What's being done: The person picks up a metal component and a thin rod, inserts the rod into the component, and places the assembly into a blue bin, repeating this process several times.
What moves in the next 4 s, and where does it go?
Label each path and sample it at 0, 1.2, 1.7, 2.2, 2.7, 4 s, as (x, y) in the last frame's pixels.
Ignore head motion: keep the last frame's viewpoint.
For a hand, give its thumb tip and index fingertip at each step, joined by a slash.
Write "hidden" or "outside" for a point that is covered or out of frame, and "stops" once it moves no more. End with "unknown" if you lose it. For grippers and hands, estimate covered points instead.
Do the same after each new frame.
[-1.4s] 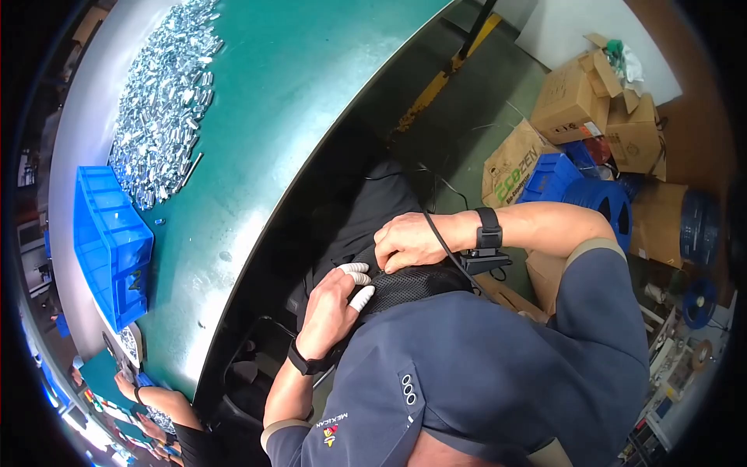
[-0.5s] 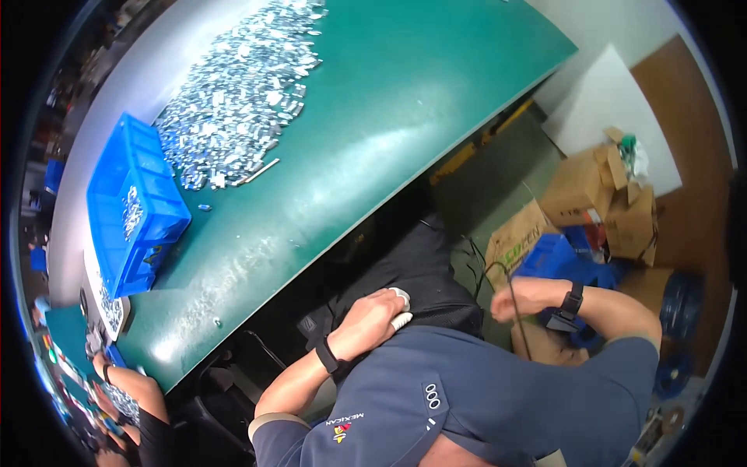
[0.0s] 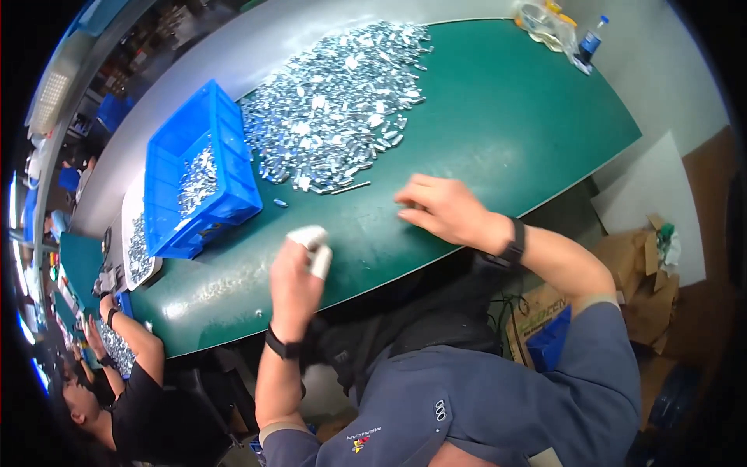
thin metal rod: (351, 188) (351, 188) (351, 188) (351, 188) (351, 188) (324, 209)
small silver metal component: (280, 202) (280, 202) (280, 202) (280, 202) (280, 202) (310, 223)
left hand: (326, 253)/(321, 234) (347, 379)/(341, 376) (371, 409)/(367, 404) (380, 396)/(376, 393) (408, 369)/(405, 361) (310, 238)/(311, 218)
right hand: (407, 215)/(404, 204) (401, 336)/(397, 329) (397, 354)/(403, 345) (418, 354)/(425, 344) (472, 345)/(469, 340) (347, 218)/(349, 214)

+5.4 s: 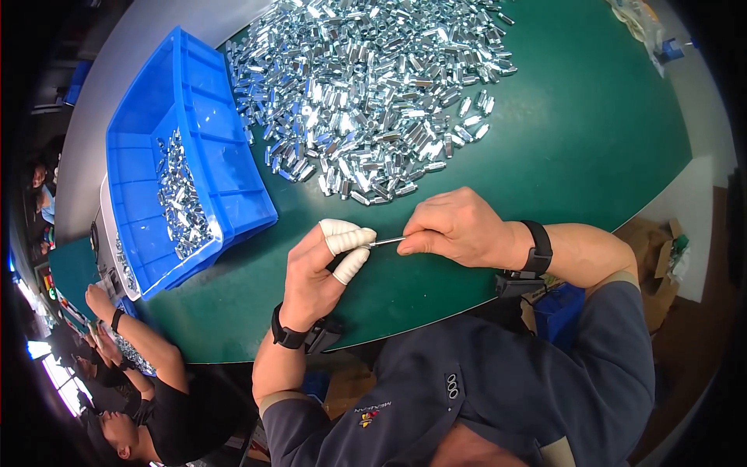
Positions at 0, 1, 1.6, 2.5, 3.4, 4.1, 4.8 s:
thin metal rod: (391, 241) (378, 228) (370, 226) (401, 206) (385, 200) (376, 214) (388, 209)
small silver metal component: hidden hidden (329, 201) (380, 211) hidden hidden hidden
small silver metal component: hidden hidden hidden hidden (330, 203) (338, 213) (371, 220)
left hand: (367, 253)/(370, 236) (257, 227)/(237, 206) (330, 206)/(328, 192) (376, 214)/(373, 199) (181, 218)/(167, 209) (332, 218)/(330, 205) (360, 223)/(351, 207)
right hand: (403, 253)/(414, 237) (401, 222)/(418, 225) (395, 225)/(405, 223) (415, 200)/(425, 214) (408, 183)/(413, 196) (399, 197)/(407, 204) (406, 196)/(412, 204)

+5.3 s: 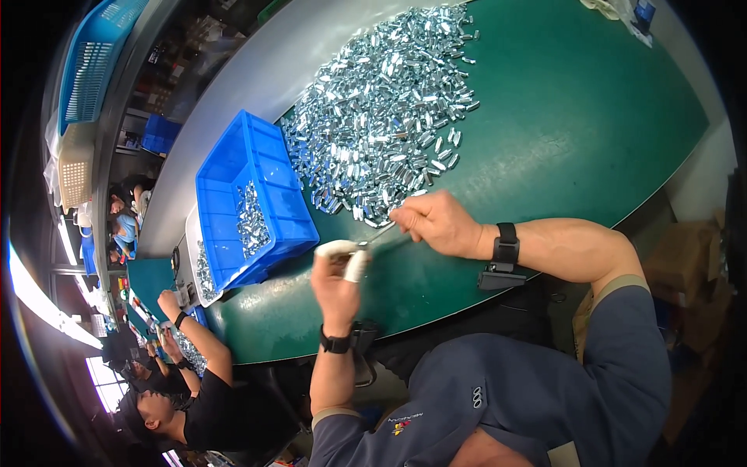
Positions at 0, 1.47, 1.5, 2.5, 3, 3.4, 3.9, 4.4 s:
thin metal rod: (385, 230) (381, 223) (382, 223) (386, 243) (386, 251) (380, 218) (375, 231) (382, 237)
small silver metal component: hidden (358, 229) (355, 228) (378, 249) (380, 257) hidden hidden hidden
small silver metal component: hidden hidden hidden (353, 236) (353, 236) (353, 236) (345, 236) (371, 241)
left hand: (363, 254)/(352, 246) (360, 237)/(345, 215) (360, 238)/(345, 215) (384, 257)/(379, 224) (389, 263)/(382, 234) (304, 261)/(300, 240) (345, 240)/(337, 232) (369, 248)/(363, 238)
right hand: (392, 217)/(408, 231) (391, 213)/(408, 225) (391, 213)/(409, 225) (391, 243)/(413, 245) (387, 249)/(406, 254) (395, 208)/(413, 226) (390, 221)/(404, 231) (394, 227)/(404, 229)

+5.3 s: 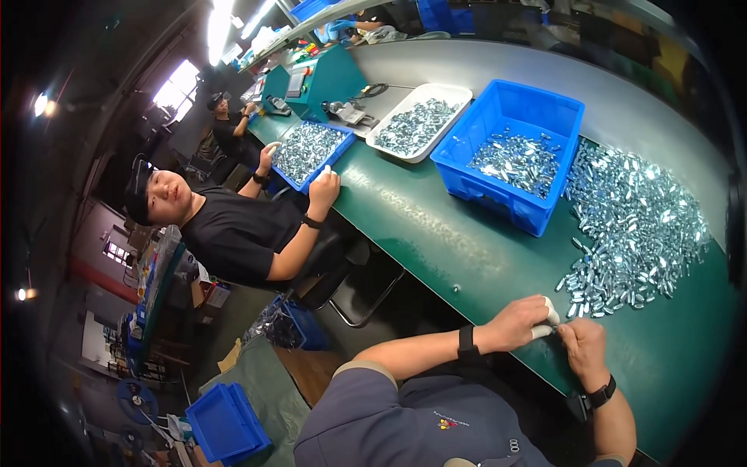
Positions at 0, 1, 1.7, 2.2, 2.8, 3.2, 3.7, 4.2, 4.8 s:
thin metal rod: (557, 328) (563, 331) (564, 332) (567, 331) (564, 331) (564, 333) (566, 330) (572, 325) (569, 312)
right hand: (563, 327)/(565, 334) (572, 333)/(573, 340) (567, 336)/(569, 340) (567, 334)/(568, 339) (566, 333)/(569, 339) (566, 340)/(570, 340) (566, 335)/(569, 336) (592, 321)/(589, 336) (588, 309)/(584, 323)

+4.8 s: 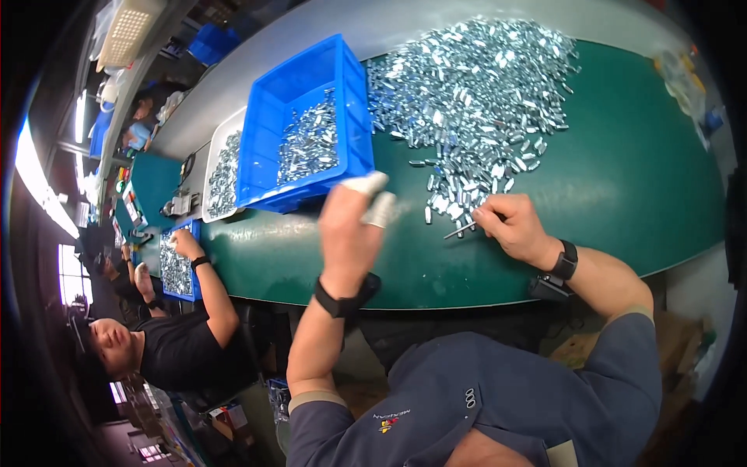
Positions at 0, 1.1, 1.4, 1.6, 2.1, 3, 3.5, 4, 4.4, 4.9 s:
thin metal rod: (461, 230) (454, 229) (454, 240) (452, 220) (451, 219) (451, 210) (465, 221) (466, 226) (478, 205) (446, 254)
small silver metal component: (428, 215) (441, 233) (450, 242) (396, 220) hidden hidden hidden hidden hidden hidden
small silver metal component: (417, 162) (417, 162) (417, 162) (417, 162) (417, 162) (435, 211) (452, 227) (459, 230) hidden hidden
left hand: (386, 197)/(378, 179) (435, 238)/(430, 227) (442, 249)/(436, 237) (389, 231)/(381, 221) (410, 176)/(412, 160) (428, 219)/(426, 207) (451, 235)/(449, 226) (458, 237)/(455, 227) (347, 199)/(341, 185) (423, 204)/(425, 191)
right hand: (477, 212)/(486, 226) (469, 220)/(475, 224) (461, 235)/(470, 239) (471, 213)/(479, 225) (470, 209)/(480, 222) (469, 204)/(471, 207) (476, 213)/(486, 227) (475, 220)/(480, 227) (487, 194)/(488, 208) (477, 237)/(480, 231)

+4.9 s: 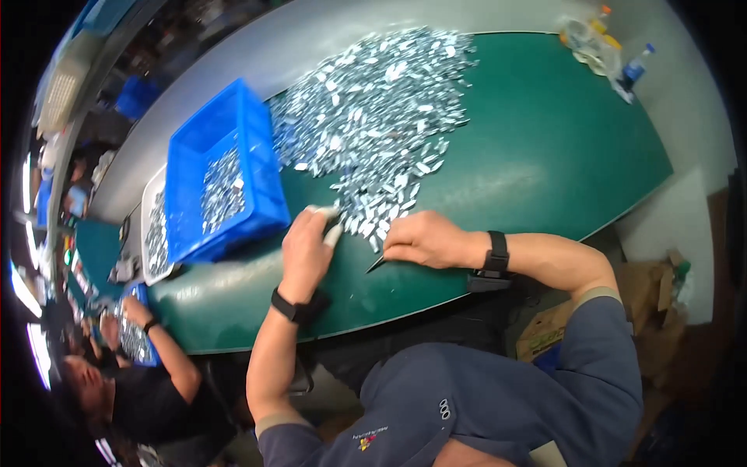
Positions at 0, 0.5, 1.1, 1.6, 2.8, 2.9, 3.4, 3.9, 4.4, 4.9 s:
thin metal rod: (377, 264) (375, 225) (366, 228) (365, 228) (359, 226) (355, 226) (357, 225) (360, 221) (368, 240) (361, 221)
small silver metal component: hidden hidden hidden hidden (325, 193) (325, 193) (334, 211) (346, 220) (363, 240) (221, 195)
left hand: (347, 220)/(346, 207) (340, 219)/(342, 201) (337, 229)/(330, 212) (341, 228)/(332, 211) (267, 196)/(260, 177) (313, 209)/(311, 187) (326, 218)/(322, 202) (341, 227)/(334, 215) (357, 240)/(351, 233) (223, 203)/(212, 187)
right hand: (404, 241)/(407, 236) (388, 224)/(396, 219) (382, 234)/(387, 232) (383, 232)/(389, 230) (377, 224)/(388, 231) (373, 227)/(384, 233) (374, 224)/(379, 226) (376, 217)/(383, 223) (372, 231)/(381, 232) (379, 215)/(383, 219)

